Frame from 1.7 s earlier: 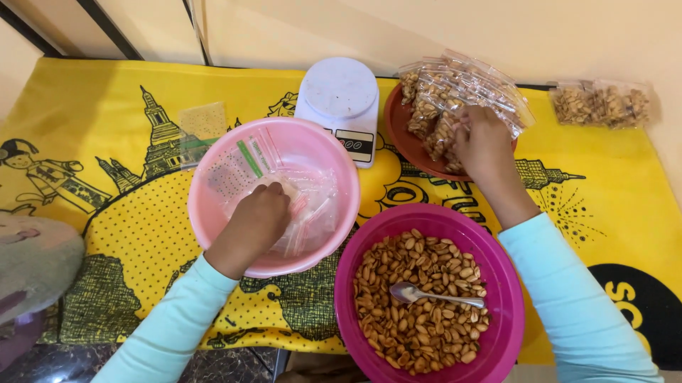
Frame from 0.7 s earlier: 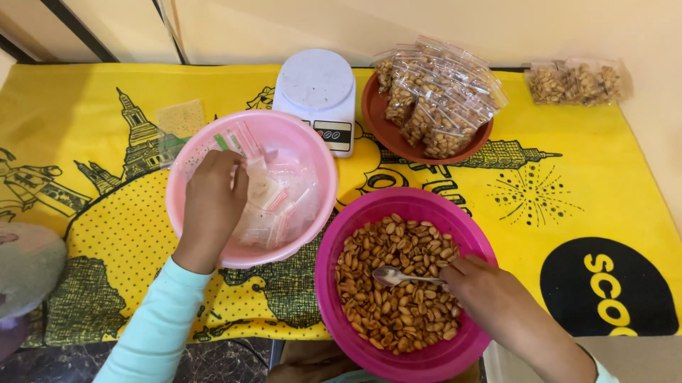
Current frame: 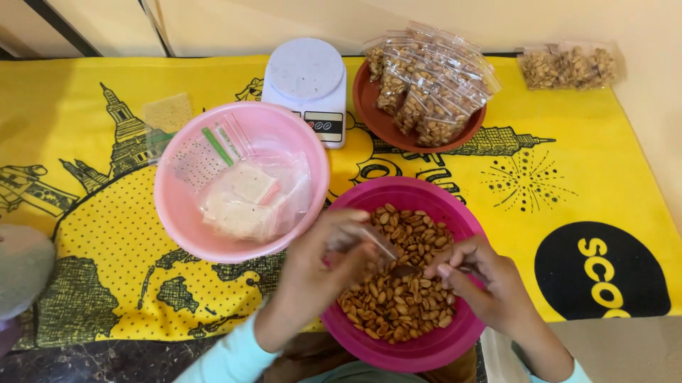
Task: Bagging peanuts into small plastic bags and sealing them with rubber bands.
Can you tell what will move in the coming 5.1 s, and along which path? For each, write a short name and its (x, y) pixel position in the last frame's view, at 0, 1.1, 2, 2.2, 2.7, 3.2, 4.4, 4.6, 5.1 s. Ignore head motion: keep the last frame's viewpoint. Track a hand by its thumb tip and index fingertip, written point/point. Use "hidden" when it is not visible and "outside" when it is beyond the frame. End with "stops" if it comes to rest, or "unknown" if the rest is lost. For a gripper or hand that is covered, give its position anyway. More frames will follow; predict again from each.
metal spoon: (424, 270) (412, 271) (407, 277) (406, 278) (400, 258) (411, 266) (484, 284) (454, 297) (447, 285)
small clear zip bag: (371, 245) (408, 249) (412, 257) (411, 258) (385, 261) (391, 287) (389, 286) (394, 299) (386, 293)
left hand: (368, 250)/(367, 213) (410, 283)/(402, 271) (401, 289)/(403, 278) (401, 293)/(403, 280) (392, 290)/(393, 292) (397, 298)/(382, 292) (414, 300)/(390, 264) (418, 308)/(398, 269) (404, 298)/(391, 270)
right hand: (442, 272)/(452, 269) (410, 287)/(410, 278) (406, 295)/(406, 293) (407, 296)/(405, 295) (406, 300)/(404, 279) (417, 287)/(420, 279) (563, 318)/(554, 287) (511, 319)/(495, 292) (533, 311)/(502, 301)

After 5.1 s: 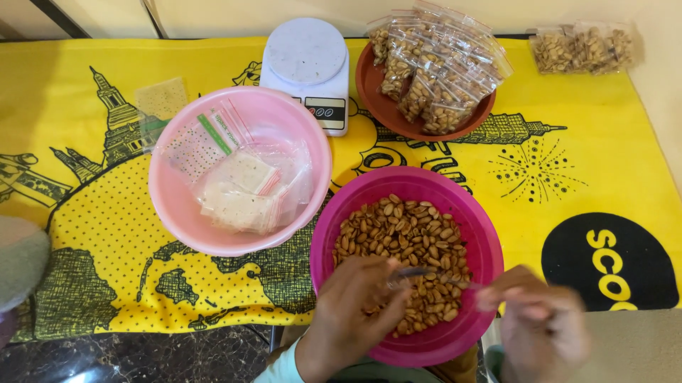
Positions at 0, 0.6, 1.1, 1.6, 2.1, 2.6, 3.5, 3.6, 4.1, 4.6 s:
metal spoon: (453, 279) (427, 248) (448, 259) (446, 267) (482, 257) (485, 242) (465, 290) (473, 287) (441, 284) (414, 264)
small clear zip bag: (390, 287) (361, 261) (363, 263) (363, 264) (385, 269) (380, 266) (383, 270) (383, 271) (390, 277) (357, 258)
left hand: (409, 292)/(396, 264) (382, 268)/(360, 232) (384, 270)/(362, 234) (383, 271)/(363, 237) (397, 281)/(388, 245) (395, 279)/(382, 245) (395, 280)/(385, 247) (396, 281)/(387, 248) (404, 289)/(396, 256) (371, 266)/(344, 232)
right hand: (544, 307)/(510, 296) (438, 252)/(429, 220) (468, 268)/(459, 234) (470, 258)/(460, 233) (537, 256)/(543, 235) (511, 260)/(512, 237) (504, 276)/(494, 251) (513, 271)/(507, 246) (486, 305)/(490, 271) (438, 276)/(427, 243)

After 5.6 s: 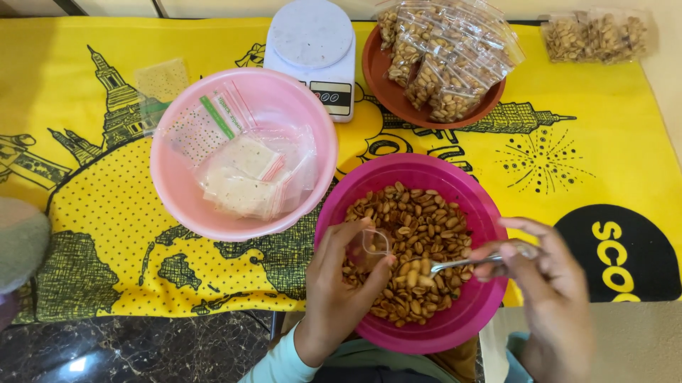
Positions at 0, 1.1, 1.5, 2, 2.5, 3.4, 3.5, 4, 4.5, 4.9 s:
metal spoon: (465, 262) (428, 271) (425, 273) (466, 255) (427, 267) (456, 262) (423, 277) (427, 276) (437, 252) (432, 257)
small clear zip bag: (370, 250) (392, 275) (391, 270) (366, 260) (369, 260) (390, 262) (387, 263) (385, 267) (383, 261) (383, 262)
left hand: (388, 257)/(368, 220) (409, 284)/(397, 242) (415, 290)/(399, 230) (391, 268)/(368, 221) (395, 268)/(370, 218) (409, 277)/(392, 233) (405, 277)/(388, 230) (406, 278)/(392, 229) (404, 273)/(387, 224) (403, 273)/(388, 225)
right hand: (502, 249)/(497, 223) (479, 303)/(450, 285) (473, 298)/(448, 285) (508, 260)/(492, 240) (442, 256)/(423, 246) (497, 274)/(489, 246) (456, 293)/(434, 271) (469, 299)/(460, 270) (459, 249)/(439, 230) (450, 242)/(430, 232)

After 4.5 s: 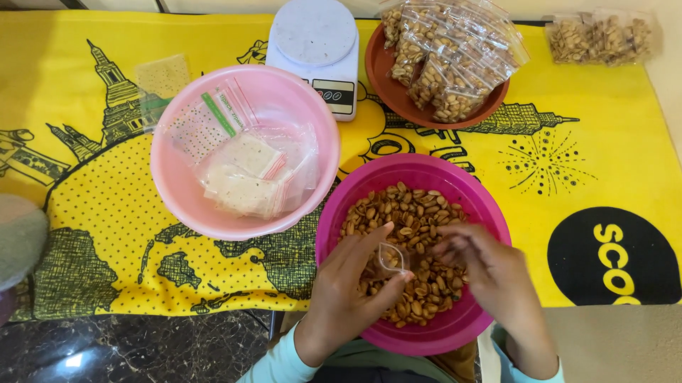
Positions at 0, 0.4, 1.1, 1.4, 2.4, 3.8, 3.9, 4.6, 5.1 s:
metal spoon: (439, 253) (434, 258) (482, 250) (437, 268) (475, 251) (480, 248) (486, 246) (435, 269) (432, 283)
right hand: (462, 251)/(441, 231) (452, 243)/(432, 233) (538, 239)/(525, 222) (485, 278)/(470, 252) (518, 247)/(516, 227) (524, 228)/(513, 204) (539, 226)/(530, 202) (479, 322)/(475, 276) (472, 330)/(462, 292)

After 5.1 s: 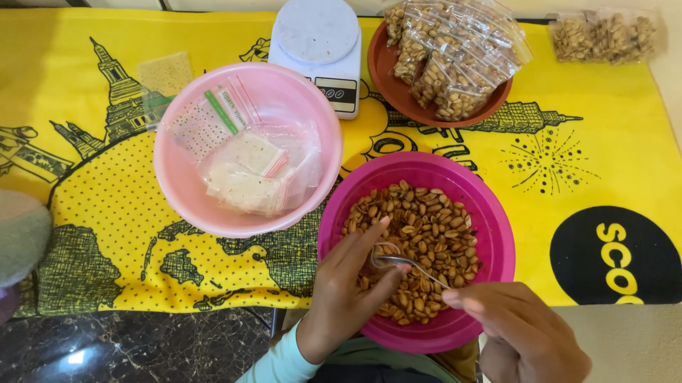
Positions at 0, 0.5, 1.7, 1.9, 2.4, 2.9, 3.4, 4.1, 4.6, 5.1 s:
metal spoon: (435, 280) (435, 275) (489, 246) (488, 251) (450, 268) (470, 253) (494, 252) (449, 265) (450, 269) (463, 270)
left hand: (403, 267)/(386, 219) (409, 278)/(392, 225) (397, 275)/(394, 223) (391, 264)/(391, 223) (393, 267)/(393, 227) (397, 267)/(393, 228) (392, 265)/(392, 230) (395, 268)/(395, 234) (396, 269)/(395, 233) (391, 264)/(387, 233)
right hand: (475, 327)/(465, 289) (472, 318)/(466, 284) (554, 236)/(550, 227) (554, 261)/(550, 244) (483, 311)/(503, 290) (527, 254)/(520, 241) (561, 246)/(557, 236) (522, 291)/(504, 273) (521, 285)/(503, 270) (541, 285)/(532, 273)

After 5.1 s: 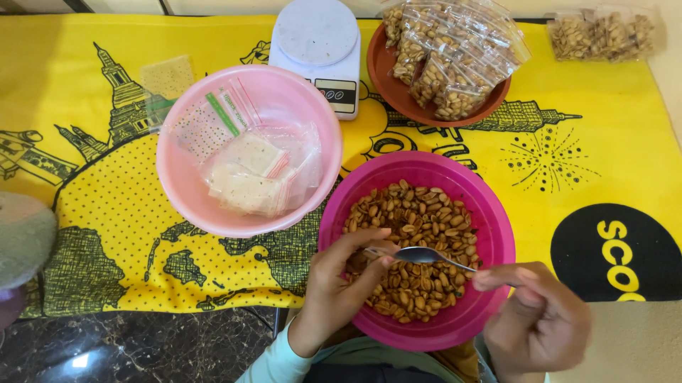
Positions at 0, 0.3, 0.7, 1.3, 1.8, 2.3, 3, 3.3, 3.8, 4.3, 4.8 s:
metal spoon: (460, 266) (493, 240) (484, 241) (481, 233) stops
small clear zip bag: (369, 257) (370, 256) (375, 253) (402, 254) (457, 149) (476, 92) (466, 96) (471, 98) (471, 101) (471, 109) (466, 110)
left hand: (389, 261)/(385, 230) (383, 254)/(380, 237) (387, 253)/(384, 230) (424, 251)/(421, 244) (473, 136)/(468, 135) (476, 80)/(482, 71) (467, 79)/(470, 77) (473, 83)/(477, 78) (465, 84)/(477, 79) (476, 89)/(480, 88) (467, 81)/(459, 88)
right hand: (537, 280)/(528, 268) (534, 238)/(534, 222) (508, 231)/(512, 221) (435, 261)/(437, 246) (490, 149)/(498, 158) (509, 85)/(508, 96) (490, 100)/(497, 90) (483, 100)/(491, 85) (483, 102)/(486, 84) (488, 101)/(494, 97) (479, 110)/(514, 113)

